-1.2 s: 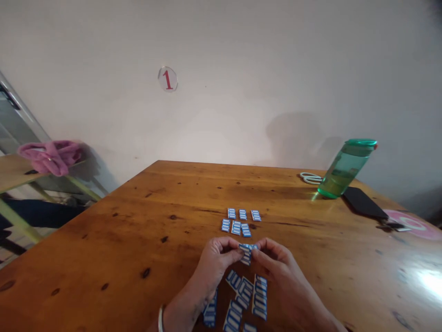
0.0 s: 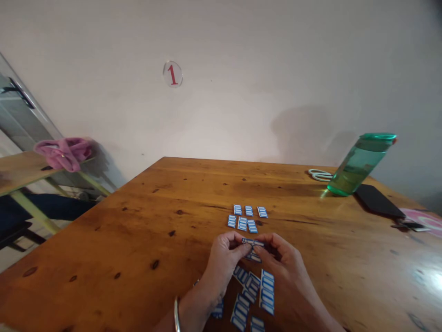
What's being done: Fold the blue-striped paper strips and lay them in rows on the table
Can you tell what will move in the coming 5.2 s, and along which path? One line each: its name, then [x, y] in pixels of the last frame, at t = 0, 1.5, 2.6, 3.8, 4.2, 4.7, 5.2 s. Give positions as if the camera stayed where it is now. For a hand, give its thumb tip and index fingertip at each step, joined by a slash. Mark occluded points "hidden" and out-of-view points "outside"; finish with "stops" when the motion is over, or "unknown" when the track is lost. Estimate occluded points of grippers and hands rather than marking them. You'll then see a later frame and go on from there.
blue-striped paper strip: [249, 247] [253, 247] [221, 220] [206, 213] [203, 210] [207, 214] [236, 233]
blue-striped paper strip: hidden hidden [204, 284] [204, 284] [203, 285] [214, 266] [257, 240]
left hand: [256, 245]/[248, 249] [261, 247]/[258, 250] [226, 220]/[222, 219] [210, 212]/[206, 212] [206, 211]/[202, 211] [211, 213]/[207, 213] [238, 233]/[238, 232]
right hand: [253, 245]/[255, 248] [254, 245]/[261, 253] [255, 273]/[256, 282] [221, 278]/[215, 283] [213, 280]/[202, 276] [222, 269]/[218, 269] [251, 241]/[253, 242]

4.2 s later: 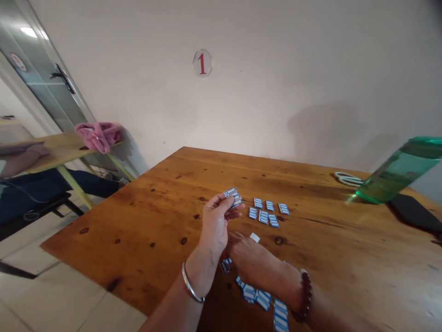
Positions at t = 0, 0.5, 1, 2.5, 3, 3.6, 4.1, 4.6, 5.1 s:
blue-striped paper strip: [233, 197] [237, 201] [264, 222] [274, 236] [275, 237] [276, 237] [280, 236] stops
blue-striped paper strip: [226, 265] [239, 249] [285, 231] [282, 234] [283, 235] [283, 234] hidden hidden hidden
left hand: [237, 198]/[232, 198] [242, 200]/[236, 201] [267, 222]/[266, 221] [281, 235]/[271, 235] [282, 236]/[270, 237] [283, 236]/[272, 237] [281, 232]/[275, 235] [285, 234]/[274, 236] [284, 232]/[276, 223]
right hand: [235, 262]/[224, 257] [246, 253]/[242, 252] [279, 232]/[278, 234] [280, 235]/[288, 245] [280, 235]/[289, 245] [279, 235]/[277, 239] [283, 235]/[278, 236] stops

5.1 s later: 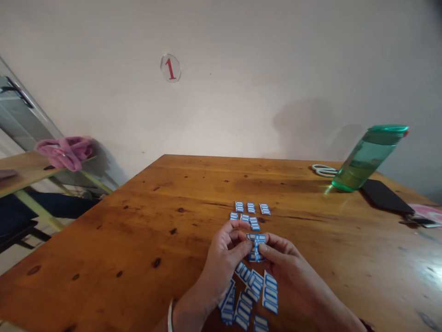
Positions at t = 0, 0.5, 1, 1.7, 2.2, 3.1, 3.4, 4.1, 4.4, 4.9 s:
left hand: [256, 239]/[250, 230] [260, 246]/[254, 239] [259, 245]/[253, 243] [257, 244]/[253, 246] [256, 244]/[253, 248] [239, 257]/[244, 231] [242, 262]/[242, 231] [244, 266]/[242, 235] [245, 267]/[243, 234] [243, 252]/[250, 250]
right hand: [257, 246]/[255, 244] [257, 247]/[257, 247] [258, 245]/[256, 247] [253, 245]/[246, 247] [253, 245]/[253, 252] [260, 249]/[255, 254] [260, 247]/[256, 252] [259, 248]/[256, 253] [261, 247]/[256, 253] [256, 248]/[251, 254]

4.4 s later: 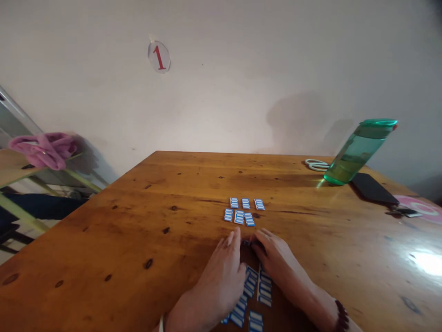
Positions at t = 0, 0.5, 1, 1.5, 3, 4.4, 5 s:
left hand: [239, 263]/[237, 231] [238, 249]/[244, 247] [233, 245]/[242, 247] [232, 243]/[240, 245] [236, 245]/[243, 249] [238, 243]/[245, 248] [238, 246]/[242, 253]
right hand: [255, 243]/[250, 249] [251, 245]/[246, 251] [256, 231]/[250, 231] [263, 217]/[247, 219] [256, 223]/[246, 222] [254, 235]/[247, 236] [252, 243]/[247, 250]

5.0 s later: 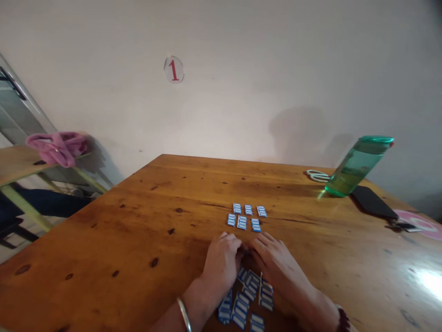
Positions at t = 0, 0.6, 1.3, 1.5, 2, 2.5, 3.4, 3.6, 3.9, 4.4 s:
blue-striped paper strip: [246, 249] [253, 239] [246, 243] [248, 246] [248, 246] [247, 243] [270, 225] stops
left hand: [240, 250]/[244, 258] [253, 246]/[254, 248] [249, 241]/[249, 249] [250, 244]/[250, 249] [251, 244]/[252, 251] [249, 243]/[248, 253] [227, 223]/[231, 222] stops
right hand: [254, 248]/[250, 255] [256, 236]/[256, 243] [254, 249]/[249, 228] [258, 252]/[243, 231] [258, 250]/[243, 232] [252, 242]/[253, 250] [270, 219]/[274, 228] [273, 224]/[274, 232] stops

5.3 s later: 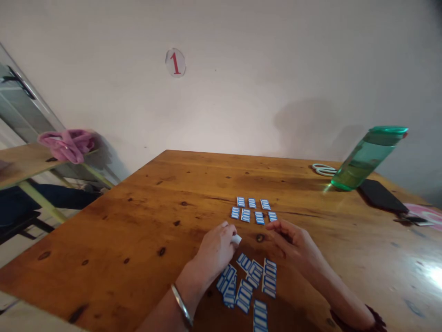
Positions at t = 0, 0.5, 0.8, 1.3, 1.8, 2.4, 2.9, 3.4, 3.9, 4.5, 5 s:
blue-striped paper strip: [244, 262] [244, 262] [244, 262] [244, 262] [246, 262] [253, 251] [255, 239] [230, 217] [232, 217] [251, 235] [252, 237]
blue-striped paper strip: [244, 296] [244, 296] [244, 296] [244, 296] [244, 296] [244, 296] [244, 296] [244, 297] [243, 284] [260, 243] [266, 232]
left hand: [233, 242]/[238, 240] [233, 247]/[239, 247] [231, 248]/[237, 248] [234, 245]/[239, 248] [237, 260]/[247, 261] [252, 250]/[257, 238] [259, 234]/[260, 235] [231, 210]/[230, 214] [236, 215]/[232, 215] [258, 242]/[257, 241] [257, 240]/[259, 238]
right hand: [267, 232]/[266, 232] [256, 260]/[251, 266] [245, 270]/[239, 279] [265, 248]/[261, 254] [266, 245]/[259, 247] [258, 251]/[262, 262] [256, 242]/[261, 251] [251, 293]/[238, 288] [251, 280]/[249, 287] [261, 243]/[258, 228] [264, 234]/[266, 240]

